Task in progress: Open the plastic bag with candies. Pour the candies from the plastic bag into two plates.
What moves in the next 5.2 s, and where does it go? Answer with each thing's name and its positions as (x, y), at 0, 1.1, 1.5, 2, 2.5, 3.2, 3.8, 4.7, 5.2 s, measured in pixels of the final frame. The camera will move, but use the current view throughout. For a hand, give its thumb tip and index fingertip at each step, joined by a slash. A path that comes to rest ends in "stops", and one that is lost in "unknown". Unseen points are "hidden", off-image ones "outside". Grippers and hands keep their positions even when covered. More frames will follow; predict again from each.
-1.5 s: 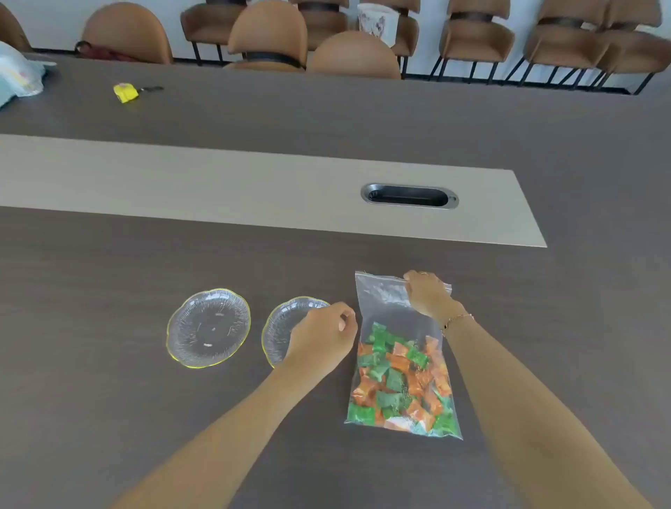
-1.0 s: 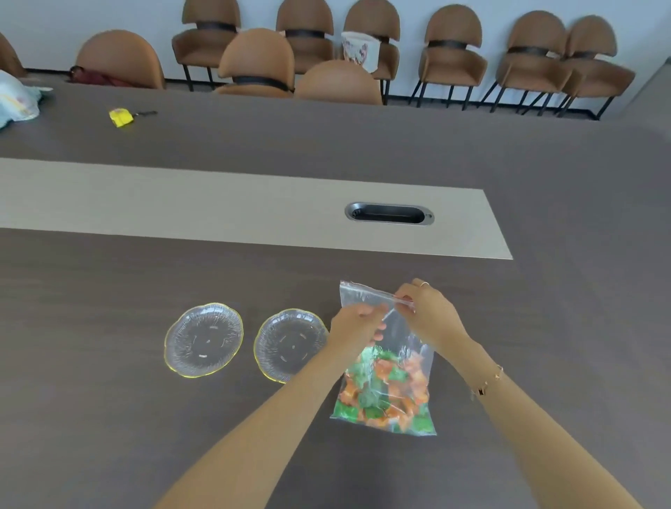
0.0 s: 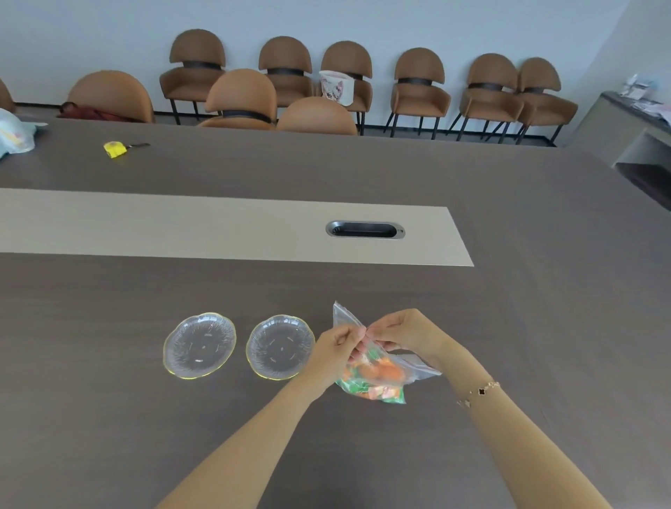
clear plastic candy bag: (375, 364) (365, 350) (357, 347) (308, 364) (289, 381) (284, 369) (278, 365) stops
left hand: (363, 329)/(369, 344) (327, 337)/(323, 352) (320, 331)/(322, 350) (298, 352)/(318, 362) (282, 387)/(293, 389) (275, 366)/(282, 373) (275, 361)/(279, 357) (273, 359)/(274, 352) (267, 359)/(268, 351)
right hand: (369, 334)/(364, 337) (410, 328)/(409, 305) (386, 363)/(374, 368) (333, 338)/(318, 352) (306, 381)/(303, 390) (285, 374)/(293, 378) (280, 360)/(288, 368) (290, 349)/(292, 352) (284, 348)/(286, 349)

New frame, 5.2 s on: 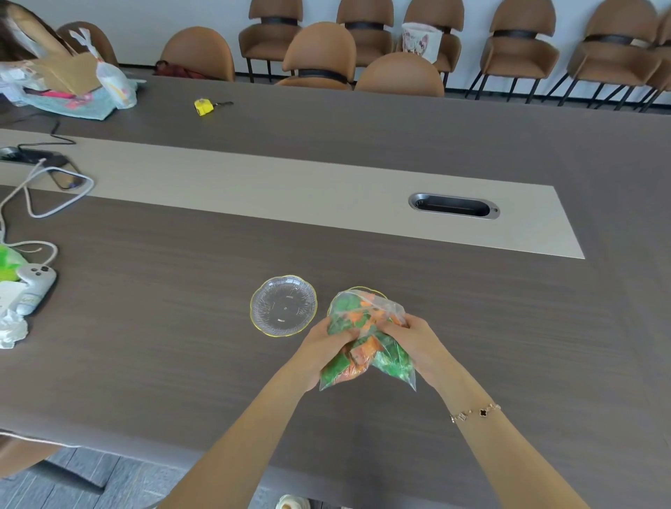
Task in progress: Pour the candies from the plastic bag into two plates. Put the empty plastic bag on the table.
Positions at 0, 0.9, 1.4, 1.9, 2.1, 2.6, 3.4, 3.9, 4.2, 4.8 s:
clear plastic candy bag: (367, 338) (355, 335) (302, 317) (281, 329) (277, 325) (270, 295) (274, 298) (273, 287) (271, 285) (199, 254)
left hand: (361, 331)/(359, 323) (349, 332)/(348, 321) (292, 314)/(293, 304) (267, 326)/(272, 320) (263, 318)/(268, 315) (257, 287)/(263, 285) (263, 293)/(267, 293) (251, 264)/(245, 258) (252, 255)/(245, 254) (167, 265)/(171, 237)
right hand: (377, 323)/(376, 324) (366, 321)/(365, 321) (304, 303)/(305, 303) (283, 317)/(278, 314) (275, 314)/(269, 318) (262, 290)/(264, 292) (283, 290)/(297, 292) (295, 268)/(308, 273) (292, 253)/(313, 250) (206, 270)/(221, 244)

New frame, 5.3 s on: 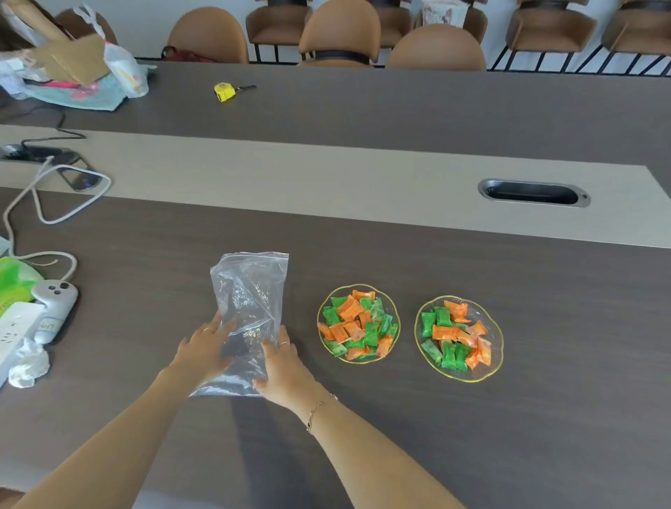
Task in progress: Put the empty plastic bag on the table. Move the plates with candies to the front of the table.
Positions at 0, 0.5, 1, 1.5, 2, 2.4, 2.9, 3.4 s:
gold-rimmed glass plate: (359, 323) (359, 323) (369, 324) (378, 316) (381, 225) (379, 142) (371, 158) (372, 156)
gold-rimmed glass plate: (458, 338) (458, 338) (451, 338) (449, 339) (461, 261) (451, 191) (436, 196) (436, 195)
left hand: (236, 354)/(237, 315) (292, 306)/(297, 292) (332, 346)/(328, 350) (338, 345)/(335, 343) (337, 263)/(334, 259) (347, 179)/(340, 182) (341, 193)/(335, 193) (346, 193)/(342, 197)
right hand: (257, 378)/(266, 337) (437, 322)/(434, 303) (491, 363)/(487, 373) (491, 374)/(479, 368) (501, 291)/(490, 283) (473, 207)/(466, 208) (454, 209)/(453, 205) (451, 207)/(451, 210)

